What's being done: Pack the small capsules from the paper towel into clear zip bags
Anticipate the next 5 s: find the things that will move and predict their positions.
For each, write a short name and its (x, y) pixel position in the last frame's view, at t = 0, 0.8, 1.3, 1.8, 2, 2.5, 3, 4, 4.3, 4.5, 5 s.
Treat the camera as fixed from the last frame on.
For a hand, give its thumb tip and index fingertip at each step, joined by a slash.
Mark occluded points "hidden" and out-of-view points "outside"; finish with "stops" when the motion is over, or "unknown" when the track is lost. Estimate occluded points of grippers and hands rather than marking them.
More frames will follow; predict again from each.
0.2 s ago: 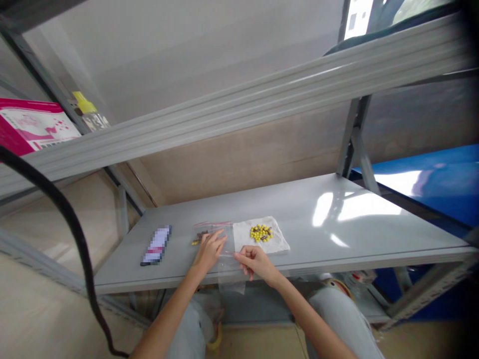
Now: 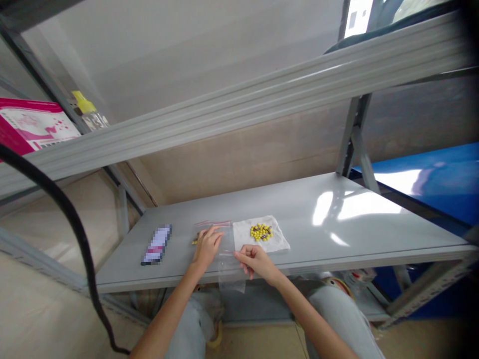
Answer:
empty clear zip bag: (232, 272) (232, 273) (232, 273) (231, 273) (232, 273) (229, 265) (220, 236) (221, 230) (223, 236) stops
left hand: (220, 236)/(225, 235) (225, 236)/(222, 236) (224, 235)/(223, 236) (211, 223)/(216, 221) (219, 235)/(226, 232) (224, 242)/(230, 249) (221, 227)/(222, 230) (220, 226)/(216, 227) (214, 228)/(204, 219) (210, 231)/(205, 225) (204, 241)/(201, 234)
right hand: (235, 254)/(242, 263) (235, 255)/(242, 264) (235, 255)/(241, 264) (234, 256)/(242, 264) (235, 255)/(241, 264) (237, 249)/(242, 259) (242, 241)/(237, 250) stops

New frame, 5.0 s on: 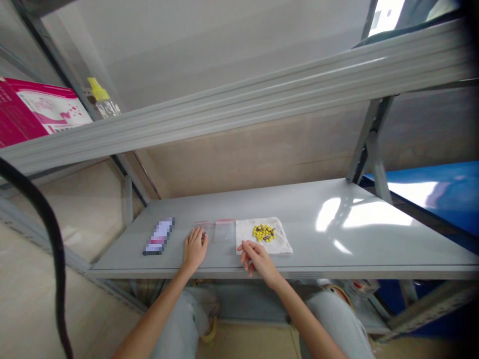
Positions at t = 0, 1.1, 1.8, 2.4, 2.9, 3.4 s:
clear zip bag for brown capsules: (204, 234) (207, 250) (231, 260) (231, 259) (231, 259) (236, 261)
left hand: (206, 236)/(203, 228) (207, 242)/(215, 244) (205, 244)/(202, 235) (198, 239)/(203, 237) (204, 241)/(207, 235) (205, 242)/(207, 236)
right hand: (243, 242)/(238, 251) (241, 248)/(240, 235) (236, 252)/(238, 261) (237, 252)/(238, 261) (237, 251)/(238, 261) (240, 250)/(236, 257)

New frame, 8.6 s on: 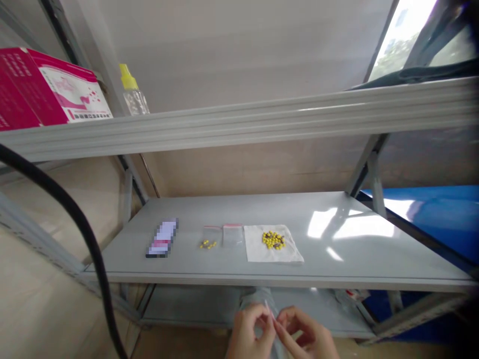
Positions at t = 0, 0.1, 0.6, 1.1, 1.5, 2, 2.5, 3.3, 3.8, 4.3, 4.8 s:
clear zip bag for brown capsules: (270, 321) (265, 300) (269, 267) (264, 274) (266, 287) (273, 308) (280, 315) (291, 254) (293, 239) (289, 243) (289, 243)
left hand: (274, 315)/(277, 326) (267, 296)/(271, 309) (263, 266)/(269, 276) (260, 270)/(263, 280) (258, 281)/(262, 295) (269, 308)/(269, 326) (277, 321)/(290, 297) (297, 244)/(291, 236) (278, 240)/(266, 224) (279, 244)/(275, 229) (282, 247)/(274, 230)
right hand: (274, 322)/(274, 327) (270, 307)/(268, 304) (269, 269)/(266, 270) (265, 273)/(260, 273) (273, 280)/(270, 274) (277, 319)/(254, 296) (275, 323)/(272, 310) (299, 258)/(294, 255) (302, 235)/(300, 233) (299, 236)/(298, 231) (298, 239)/(300, 231)

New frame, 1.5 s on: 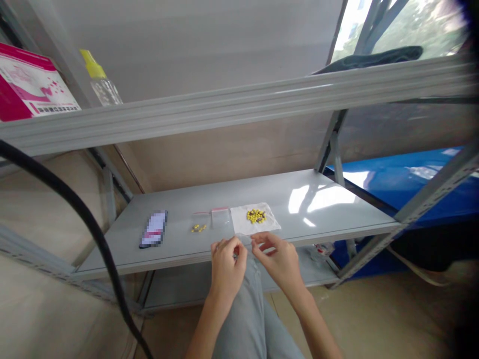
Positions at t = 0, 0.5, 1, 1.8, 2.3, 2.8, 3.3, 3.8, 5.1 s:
clear zip bag for brown capsules: (249, 251) (255, 265) (262, 271) (269, 224) (272, 213) (269, 218) stops
left hand: (243, 247)/(246, 258) (252, 265)/(252, 277) (261, 277)/(270, 256) (273, 214)/(269, 210) (260, 217)/(249, 204) (261, 219)/(257, 208) (263, 222)/(256, 209) stops
right hand: (254, 245)/(252, 241) (259, 273)/(240, 260) (258, 277)/(256, 268) (275, 226)/(272, 226) (278, 209)/(277, 208) (276, 210)/(276, 207) (276, 212)/(278, 207) (278, 209)/(278, 207) (274, 212)/(275, 209)

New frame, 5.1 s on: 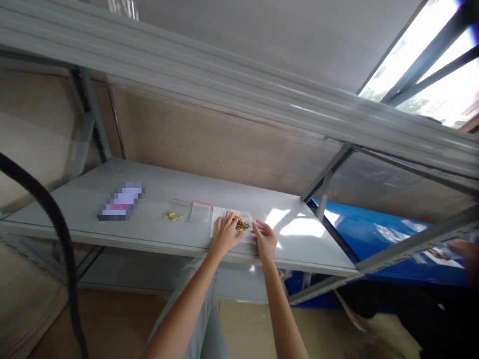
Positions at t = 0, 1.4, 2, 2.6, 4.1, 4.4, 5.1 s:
clear zip bag for brown capsules: (248, 227) (246, 226) (247, 227) (253, 222) (226, 266) (222, 266) (221, 271)
left hand: (242, 233)/(240, 218) (241, 232)/(239, 218) (241, 232)/(239, 218) (238, 228)/(238, 209) (217, 263)/(217, 279) (210, 258)/(215, 261) (206, 260)/(212, 267)
right hand: (256, 224)/(257, 221) (251, 226)/(251, 224) (254, 224)/(252, 223) (260, 222)/(253, 224) (247, 255)/(233, 245) (235, 257)/(227, 258) (234, 266)/(228, 276)

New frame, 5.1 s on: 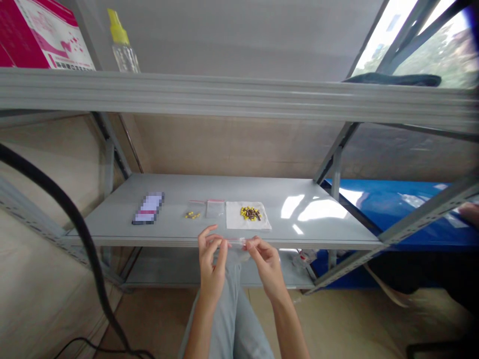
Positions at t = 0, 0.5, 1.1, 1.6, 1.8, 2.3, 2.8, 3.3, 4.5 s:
clear zip bag for brown capsules: (237, 250) (239, 254) (240, 255) (239, 256) (238, 260) (238, 264) (232, 264) (233, 266) (218, 200)
left hand: (223, 243)/(230, 248) (232, 246)/(235, 252) (230, 246)/(235, 252) (231, 245)/(233, 250) (229, 246)/(233, 251) (231, 250)/(239, 256) (223, 248)/(230, 251) (226, 250)/(231, 253) (215, 195)/(214, 196)
right hand: (247, 244)/(244, 254) (243, 246)/(239, 250) (246, 245)/(241, 255) (244, 246)/(244, 256) (245, 247)/(245, 259) (238, 249)/(238, 258) (237, 252)/(237, 262) (236, 254)/(240, 263) (337, 253)/(345, 257)

